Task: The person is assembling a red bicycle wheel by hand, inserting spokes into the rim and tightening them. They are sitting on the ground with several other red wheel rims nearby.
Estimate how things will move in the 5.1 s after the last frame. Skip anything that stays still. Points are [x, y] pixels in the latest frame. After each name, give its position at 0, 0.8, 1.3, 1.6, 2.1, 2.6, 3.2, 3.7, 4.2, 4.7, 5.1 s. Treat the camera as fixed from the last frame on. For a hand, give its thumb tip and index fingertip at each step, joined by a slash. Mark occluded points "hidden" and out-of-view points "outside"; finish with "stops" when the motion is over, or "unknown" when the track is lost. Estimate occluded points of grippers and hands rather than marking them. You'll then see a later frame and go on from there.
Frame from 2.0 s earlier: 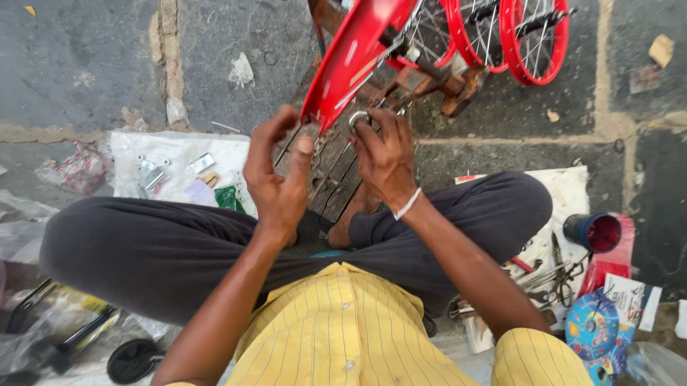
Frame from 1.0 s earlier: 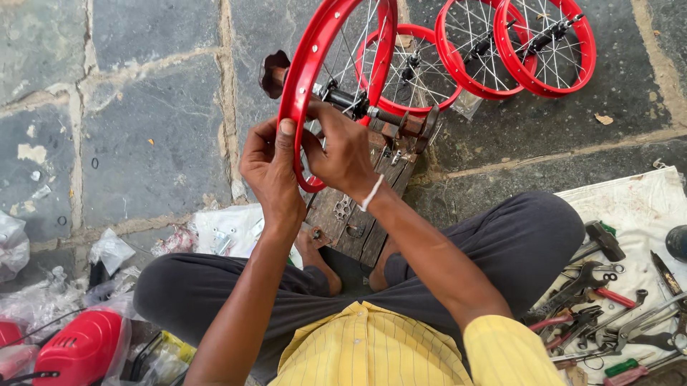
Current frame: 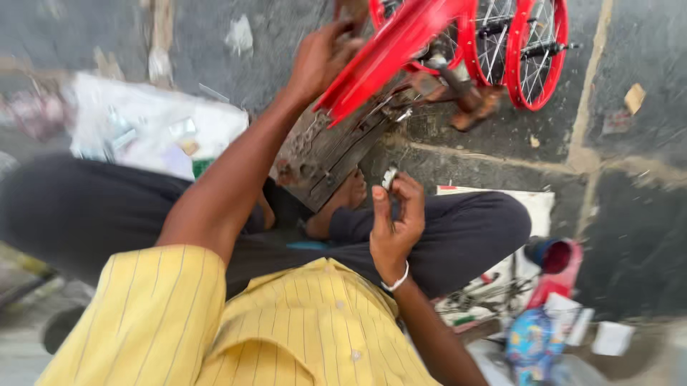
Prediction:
large red spoked bicycle wheel: [403, 43] [472, 75] [472, 75] [484, 74] [494, 72] [467, 70] [498, 76] [472, 75] [494, 101] [408, 37] [409, 43]
small round metal spoke wrench: [389, 178] [417, 196] [413, 193] [399, 191] [391, 184] [430, 189] [384, 180] [426, 193] [371, 187] [375, 128] [375, 94]
left hand: [356, 49]/[346, 37] [414, 78]/[393, 68] [418, 78]/[396, 71] [421, 75]/[396, 69] [422, 73]/[402, 67] [425, 75]/[400, 68] [417, 76]/[398, 68] [416, 76]/[390, 70] [409, 84]/[389, 73] [306, 79]/[311, 78] [341, 77]/[332, 81]
right hand: [383, 196]/[393, 191] [410, 202]/[421, 197] [385, 191]/[410, 184] [378, 177]/[399, 168] [375, 169]/[381, 165] [413, 172]/[428, 177] [365, 168]/[374, 157] [403, 173]/[418, 178] [355, 165]/[365, 152] [364, 143]/[377, 129] [368, 107]/[377, 61]

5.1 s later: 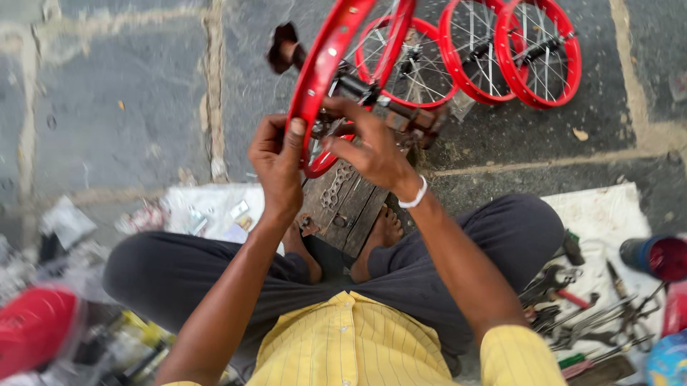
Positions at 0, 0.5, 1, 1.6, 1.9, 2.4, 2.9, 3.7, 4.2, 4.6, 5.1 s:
small round metal spoke wrench: [325, 124] [342, 108] [359, 90] [371, 128] hidden hidden hidden hidden hidden [371, 121] [338, 128]
left hand: [294, 123]/[298, 128] [295, 103]/[300, 106] [323, 84]/[320, 62] [265, 136]/[280, 141] [292, 149]/[303, 154] [318, 167]/[316, 156] [335, 174]/[318, 148] [330, 149]/[303, 125] [332, 166]/[312, 149] [329, 166]/[312, 157] [297, 133]/[303, 131]
right hand: [322, 136]/[316, 101] [320, 107]/[325, 92] [358, 110]/[365, 97] [375, 143]/[373, 129] [379, 133]/[379, 120] [382, 129]/[379, 118] [383, 129]/[381, 118] [379, 130]/[378, 117] [376, 129]/[375, 118] [375, 130]/[374, 117] [335, 150]/[347, 125]

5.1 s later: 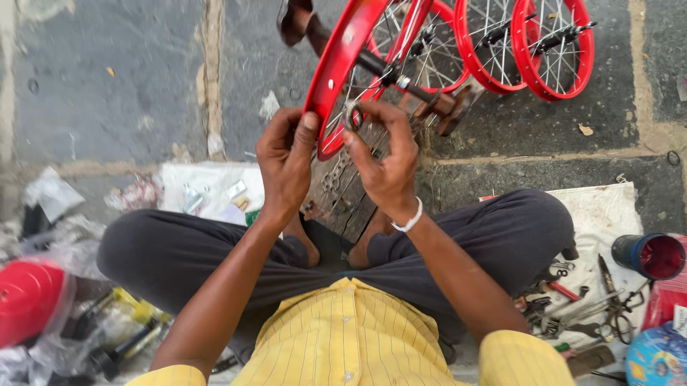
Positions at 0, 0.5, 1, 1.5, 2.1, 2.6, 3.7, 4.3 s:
large red spoked bicycle wheel: [367, 62] [365, 54] [367, 52] [380, 51] [375, 72] [381, 64] stops
small round metal spoke wrench: [354, 117] [333, 91] [371, 120] [402, 143] [414, 134] stops
dark brown lobed clamp screw knob: [294, 18] [294, 18] [294, 18] hidden hidden hidden [307, 17] [316, 15]
left hand: [312, 120]/[319, 118] [307, 82]/[304, 79] [320, 67]/[322, 57] [255, 119]/[286, 124] [342, 156]/[322, 139] unknown
right hand: [351, 139]/[364, 113] [323, 98]/[316, 63] [332, 88]/[342, 66] [395, 158]/[401, 151] [458, 131]/[453, 133] [473, 75]/[464, 93] [458, 101]/[462, 99] [458, 104]/[461, 96]

